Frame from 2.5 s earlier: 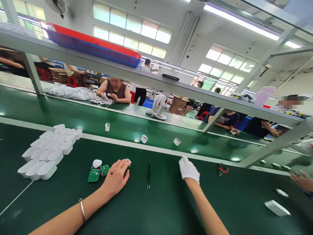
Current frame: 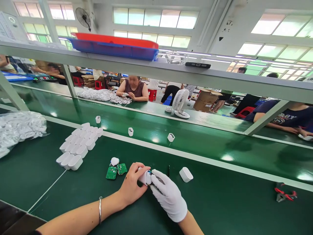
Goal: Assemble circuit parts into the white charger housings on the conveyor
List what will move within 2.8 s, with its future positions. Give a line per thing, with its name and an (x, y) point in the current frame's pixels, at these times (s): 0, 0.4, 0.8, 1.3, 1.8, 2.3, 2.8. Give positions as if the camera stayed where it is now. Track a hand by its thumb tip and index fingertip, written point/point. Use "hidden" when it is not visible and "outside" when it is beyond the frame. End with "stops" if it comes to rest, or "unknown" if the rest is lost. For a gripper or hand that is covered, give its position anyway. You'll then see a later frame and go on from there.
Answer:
white charger housing: (144, 177) (144, 178) (144, 179) (144, 179) (145, 180) (144, 181) (150, 182)
circuit board with white cap: (149, 178) (150, 178) (150, 179) (150, 180) (150, 181) (149, 181) (154, 185)
left hand: (141, 182)/(151, 168) (142, 182)/(151, 168) (143, 183)/(151, 170) (143, 184)/(151, 169) (143, 184)/(151, 169) (144, 185)/(152, 170) (150, 191)/(155, 170)
right hand: (152, 183)/(150, 171) (153, 182)/(148, 174) (154, 185)/(149, 173) (154, 185)/(149, 174) (156, 186)/(149, 177) (152, 186)/(147, 175) (148, 187)/(147, 171)

